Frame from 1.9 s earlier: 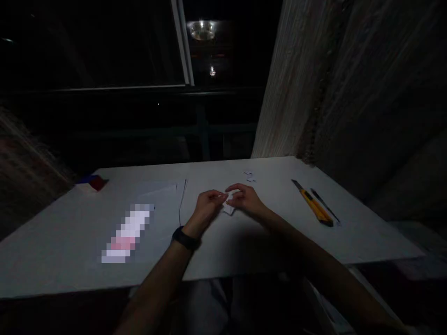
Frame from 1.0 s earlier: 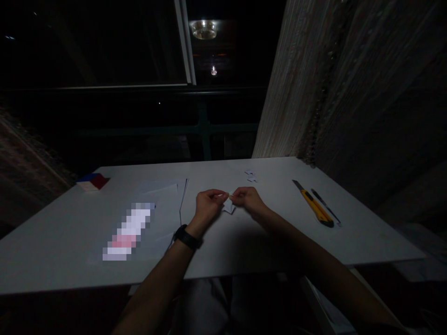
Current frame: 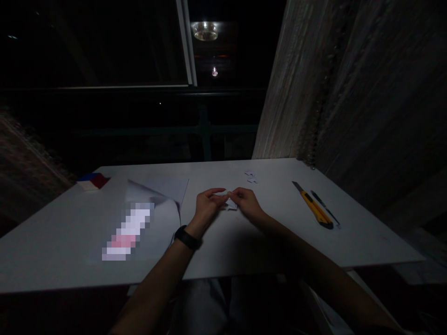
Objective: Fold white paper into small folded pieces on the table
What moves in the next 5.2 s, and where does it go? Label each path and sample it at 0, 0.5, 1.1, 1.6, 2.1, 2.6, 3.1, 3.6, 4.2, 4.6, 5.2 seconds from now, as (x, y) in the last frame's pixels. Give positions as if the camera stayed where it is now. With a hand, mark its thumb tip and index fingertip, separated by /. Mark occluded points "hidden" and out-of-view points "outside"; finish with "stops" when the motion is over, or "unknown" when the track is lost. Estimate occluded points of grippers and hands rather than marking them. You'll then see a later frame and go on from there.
left hand: (230, 197)/(226, 191) (231, 197)/(228, 199) (228, 191)/(227, 197) (230, 197)/(225, 197) (231, 200)/(224, 198) (228, 200)/(223, 199) (231, 200)/(224, 196) (230, 202)/(224, 201) (231, 199)/(228, 200) (230, 193)/(227, 193) (231, 199)/(230, 201)
right hand: (228, 194)/(231, 199) (229, 193)/(233, 198) (226, 201)/(233, 204) (225, 206)/(227, 201) (225, 210)/(226, 195) (228, 206)/(230, 195) (230, 206)/(231, 194) (227, 209)/(228, 198) (226, 206)/(228, 200) (227, 200)/(231, 199) (229, 206)/(231, 197)

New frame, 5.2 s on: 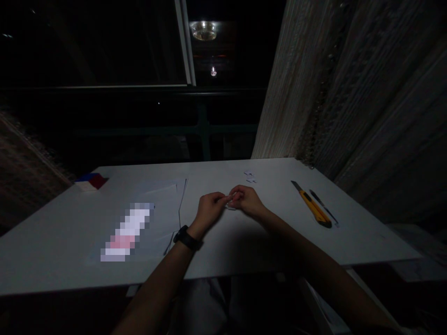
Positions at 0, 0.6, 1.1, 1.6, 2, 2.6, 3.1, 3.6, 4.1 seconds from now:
left hand: (231, 198)/(229, 201) (228, 193)/(226, 190) (226, 192)/(224, 191) (225, 192)/(225, 192) (226, 193)/(225, 192) (229, 195)/(226, 195) (228, 196)/(226, 195) (231, 201)/(227, 198) (231, 203)/(226, 199)
right hand: (229, 206)/(231, 197) (229, 197)/(236, 190) (227, 200)/(229, 191) (230, 195)/(230, 194) (230, 198)/(230, 195) stops

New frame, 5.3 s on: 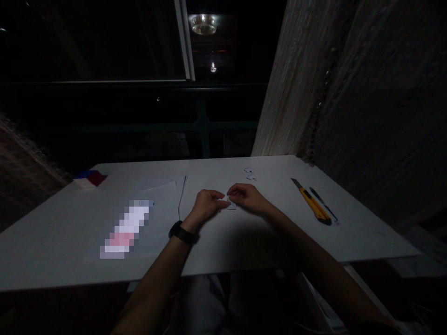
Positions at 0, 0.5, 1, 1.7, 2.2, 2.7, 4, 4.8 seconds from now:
small white folded paper: (229, 201) (230, 202) (229, 201) (228, 200) (229, 198) (226, 194) stops
left hand: (230, 204)/(224, 198) (230, 204)/(226, 200) (230, 204)/(224, 199) (229, 203)/(223, 198) (228, 195)/(227, 198) (224, 190)/(222, 194) (225, 191)/(224, 193) (226, 193)/(225, 193)

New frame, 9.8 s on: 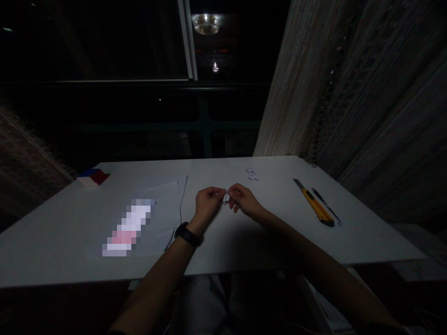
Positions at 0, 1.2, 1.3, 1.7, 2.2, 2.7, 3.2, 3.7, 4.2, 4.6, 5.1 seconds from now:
left hand: (225, 192)/(224, 192) (228, 191)/(225, 193) (227, 191)/(225, 193) (227, 190)/(224, 187) (231, 195)/(225, 185) (230, 195)/(222, 181) (228, 194)/(224, 185) (232, 197)/(227, 190) (233, 199)/(229, 191) (233, 201)/(229, 191) (230, 198)/(223, 193)
right hand: (229, 192)/(229, 194) (230, 194)/(229, 191) (230, 194)/(229, 191) (230, 194)/(231, 188) (232, 196)/(230, 184) (230, 197)/(227, 187) (230, 189)/(229, 191) (230, 194)/(230, 196) (230, 197)/(231, 197) (231, 197)/(231, 198) (231, 192)/(230, 186)

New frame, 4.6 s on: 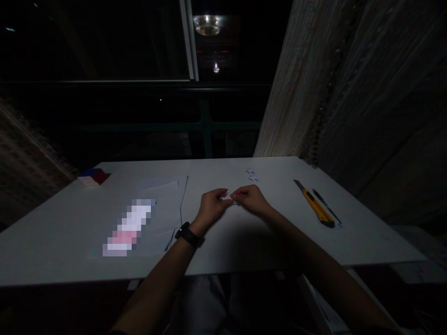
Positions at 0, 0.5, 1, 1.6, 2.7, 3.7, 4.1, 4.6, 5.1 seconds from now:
left hand: (234, 201)/(229, 191) (231, 198)/(223, 194) (230, 198)/(220, 196) (229, 190)/(220, 198) (236, 203)/(231, 198) (231, 198)/(227, 197) (231, 198)/(228, 196) (230, 194)/(231, 193) (230, 193)/(227, 191)
right hand: (232, 197)/(232, 199) (232, 192)/(230, 186) (231, 200)/(230, 187) (229, 198)/(229, 191) (232, 193)/(233, 187) (228, 198)/(224, 181) (229, 198)/(225, 183) (229, 197)/(225, 184) (228, 198)/(228, 192)

